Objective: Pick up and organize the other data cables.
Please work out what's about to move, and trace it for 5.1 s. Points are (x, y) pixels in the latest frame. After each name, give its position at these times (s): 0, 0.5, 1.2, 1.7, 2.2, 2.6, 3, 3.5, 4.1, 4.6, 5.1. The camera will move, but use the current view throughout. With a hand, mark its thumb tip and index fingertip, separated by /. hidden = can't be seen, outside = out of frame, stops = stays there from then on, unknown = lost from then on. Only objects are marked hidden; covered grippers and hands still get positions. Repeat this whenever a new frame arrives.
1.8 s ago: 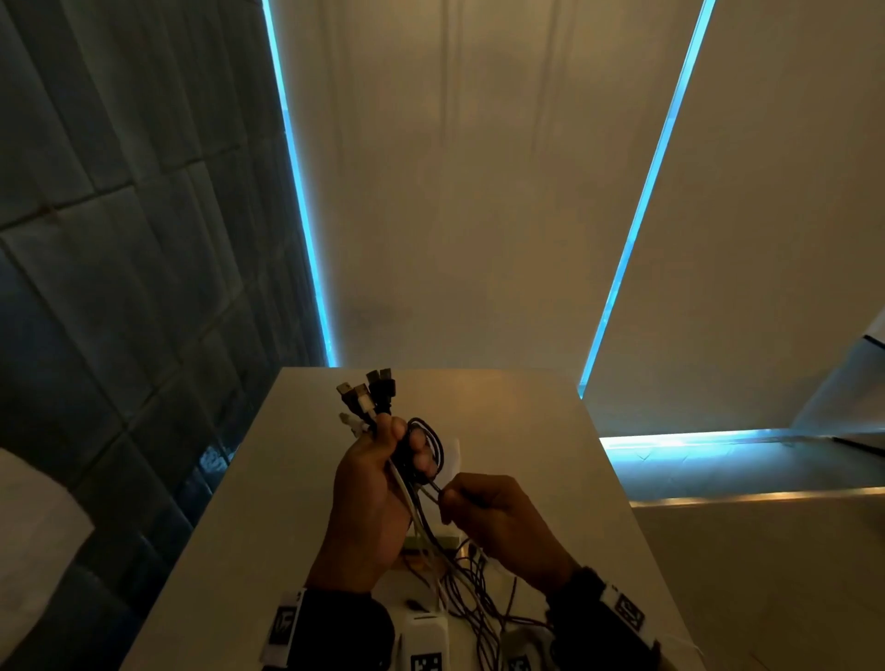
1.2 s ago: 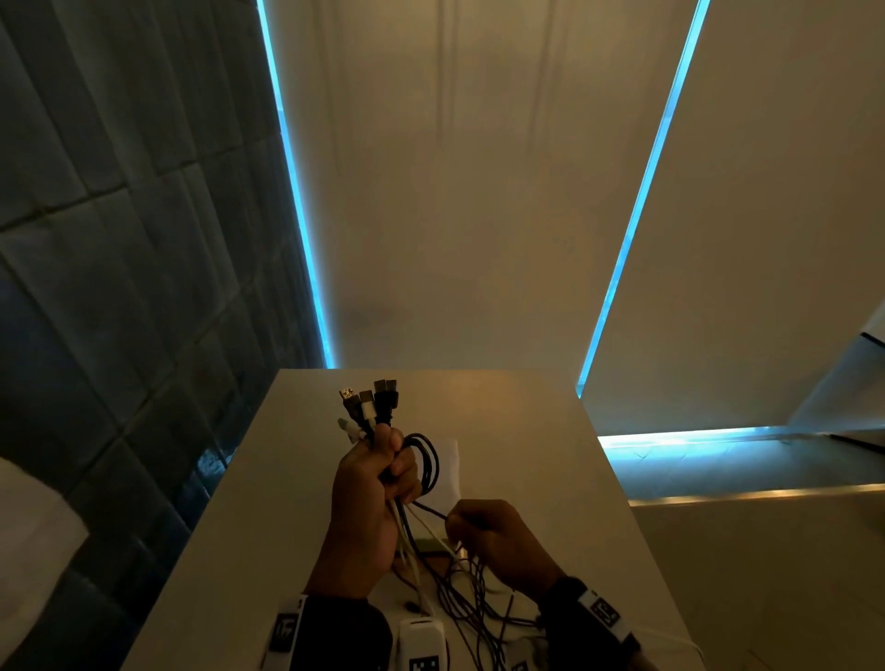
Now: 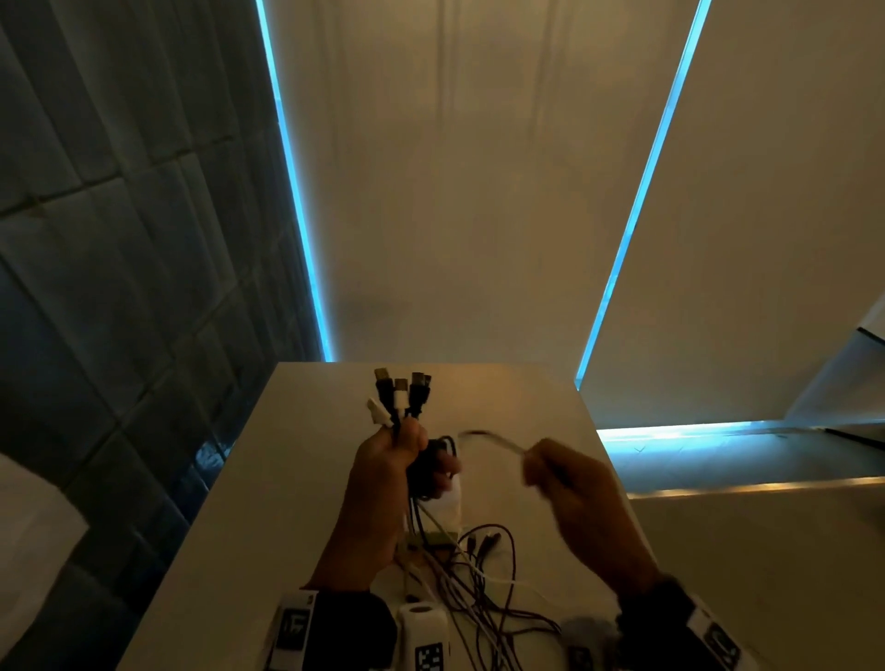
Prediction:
bundle of black and white data cables: (413, 481) hidden hidden (440, 483) (408, 473) (472, 474) (465, 480) (466, 504) (432, 536) (397, 546) (415, 529)
thin black data cable: hidden hidden hidden hidden hidden hidden hidden hidden (490, 563) (465, 575) (493, 555)

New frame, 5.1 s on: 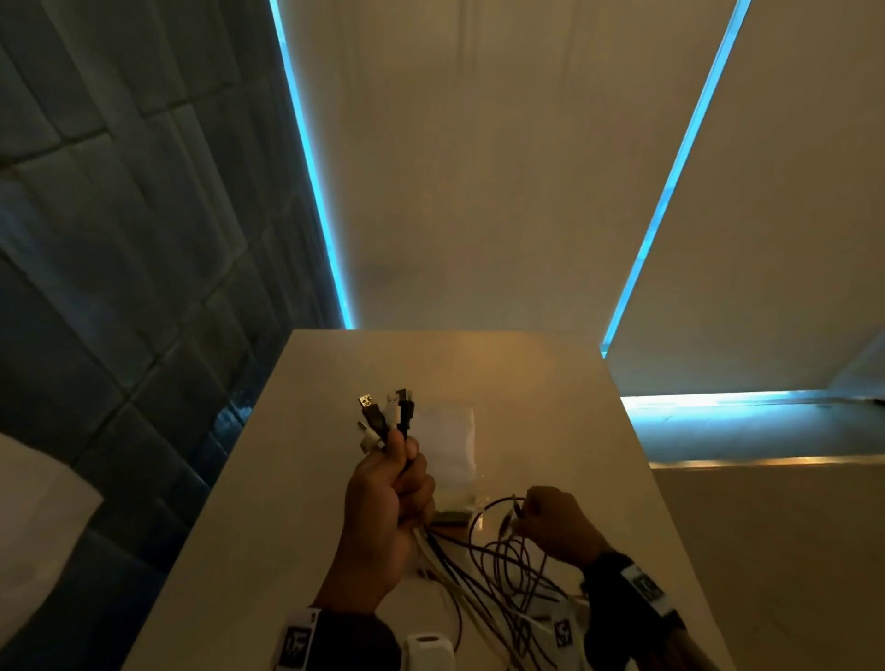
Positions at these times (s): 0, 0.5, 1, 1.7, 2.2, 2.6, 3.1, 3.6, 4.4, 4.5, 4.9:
bundle of black and white data cables: (419, 523) (460, 510) (453, 504) (424, 495) (409, 501) (415, 491) (410, 490) (468, 492) (451, 512) (442, 508) (415, 513)
thin black data cable: (506, 537) (502, 506) (486, 476) (476, 506) (481, 453) (459, 488) (487, 500) (571, 502) hidden hidden hidden
long black USB cable: hidden hidden hidden hidden hidden hidden hidden hidden (515, 539) (515, 539) (494, 542)
left hand: (396, 432)/(411, 458) (481, 436)/(483, 461) (453, 418)/(473, 448) (409, 408)/(427, 448) (395, 404)/(412, 445) (392, 403)/(418, 436) (390, 399)/(410, 441) (457, 388)/(472, 432) (422, 414)/(436, 449) (410, 411)/(427, 444) (392, 422)/(408, 454)
right hand: (513, 522)/(531, 520) (492, 461)/(494, 476) (481, 468)/(479, 494) (477, 502)/(487, 529) (499, 464)/(497, 493) (469, 491)/(467, 520) (515, 505)/(526, 540) (622, 523)/(617, 536) (529, 574)/(568, 631) (534, 551)/(554, 585) (483, 495)/(501, 490)

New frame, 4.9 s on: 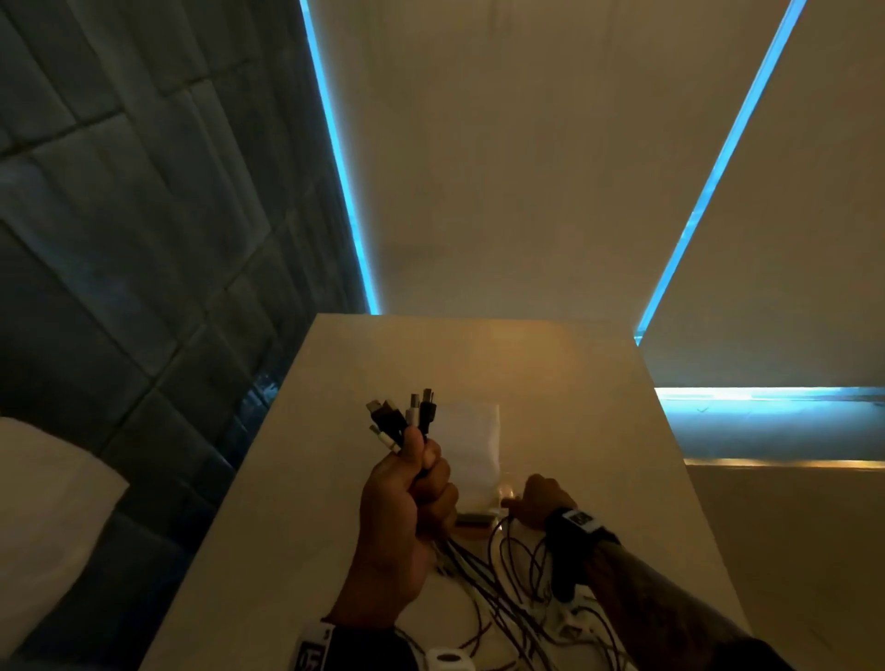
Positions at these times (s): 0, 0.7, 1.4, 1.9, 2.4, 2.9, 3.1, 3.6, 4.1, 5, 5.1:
bundle of black and white data cables: (434, 533) (450, 536) (469, 527) (442, 514) (430, 514) (437, 507) (432, 505) (429, 508) (419, 509) stops
long black USB cable: (517, 546) (530, 520) (496, 496) (492, 520) (502, 518) (479, 491) (465, 504) (471, 511) (469, 510) (447, 486) (447, 481)
left hand: (411, 431)/(427, 467) (466, 452)/(456, 478) (467, 425)/(490, 467) (422, 411)/(434, 461) (419, 414)/(436, 462) (422, 410)/(463, 442) (402, 404)/(428, 451) (421, 416)/(438, 445) (414, 414)/(422, 455) (402, 407)/(420, 439) (400, 407)/(416, 442)
right hand: (506, 497)/(526, 491) (519, 459)/(514, 464) (493, 469)/(493, 493) (497, 506)/(496, 533) (514, 513)/(511, 540) (483, 474)/(484, 506) (480, 492)/(483, 519) (500, 505)/(500, 532) (505, 516)/(505, 540) (468, 497)/(468, 522) (473, 499)/(475, 526)

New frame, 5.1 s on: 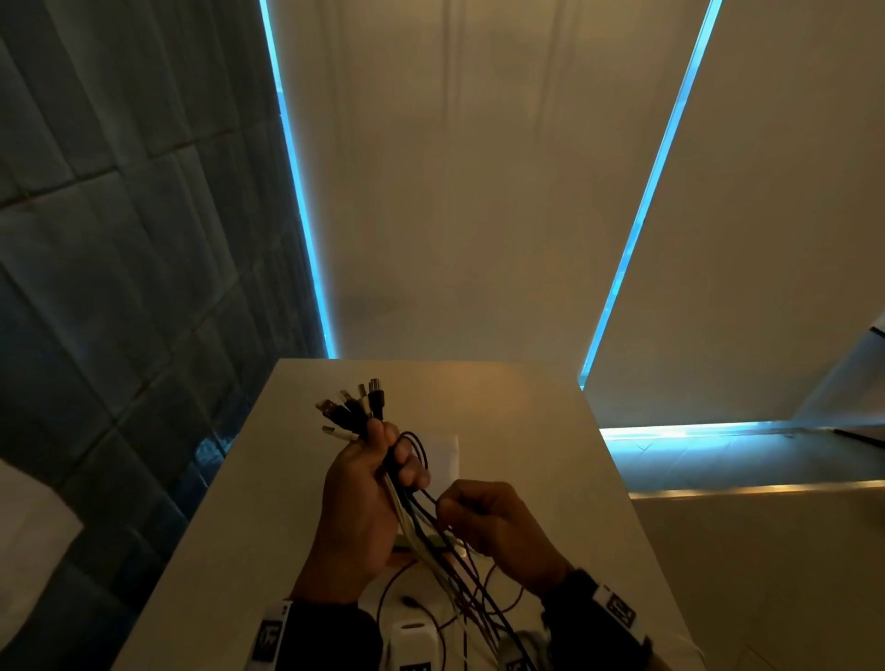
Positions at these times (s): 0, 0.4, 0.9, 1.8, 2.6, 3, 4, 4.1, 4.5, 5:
right hand: (442, 501)/(445, 524) (458, 519)/(460, 538) (465, 535)/(466, 552) (441, 499)/(441, 520) (460, 529)/(462, 546) (485, 543)/(476, 554) (458, 524)/(456, 541) (460, 526)/(461, 542) (465, 533)/(469, 551) (490, 543)/(482, 554)

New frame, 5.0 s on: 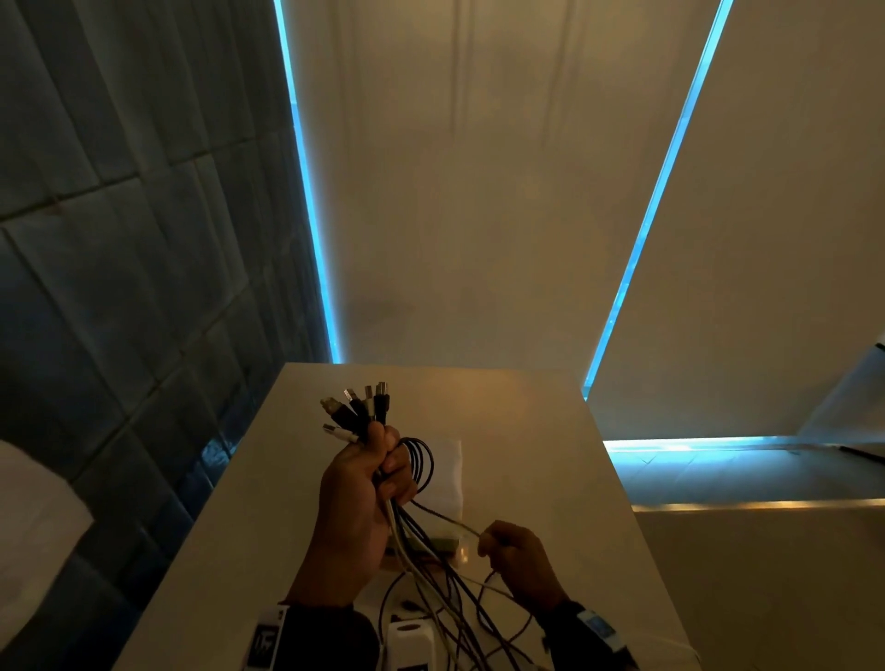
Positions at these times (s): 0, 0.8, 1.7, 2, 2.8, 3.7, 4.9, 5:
left hand: (377, 418)/(390, 449) (376, 420)/(386, 449) (386, 430)/(396, 460) (391, 433)/(407, 456) (382, 425)/(395, 449) stops
right hand: (488, 548)/(480, 558) (462, 516)/(461, 537) (497, 557)/(487, 567) (471, 456)/(465, 476) (465, 521)/(476, 553) (490, 513)/(482, 530) (455, 528)/(464, 554) (459, 529)/(464, 555)

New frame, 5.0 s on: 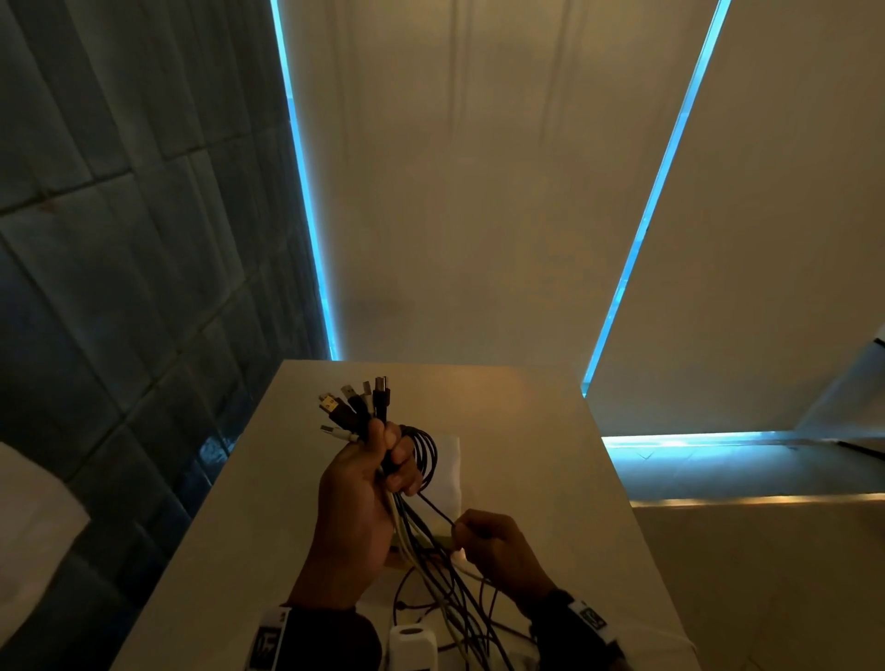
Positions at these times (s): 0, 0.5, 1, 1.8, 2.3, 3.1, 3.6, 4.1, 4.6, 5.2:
right hand: (457, 527)/(463, 552) (479, 532)/(474, 546) (426, 490)/(426, 515) (464, 536)/(467, 557) (485, 544)/(477, 558) (437, 497)/(439, 516) (445, 516)/(447, 532) (454, 535)/(453, 551) (470, 470)/(462, 485) (441, 506)/(444, 530)

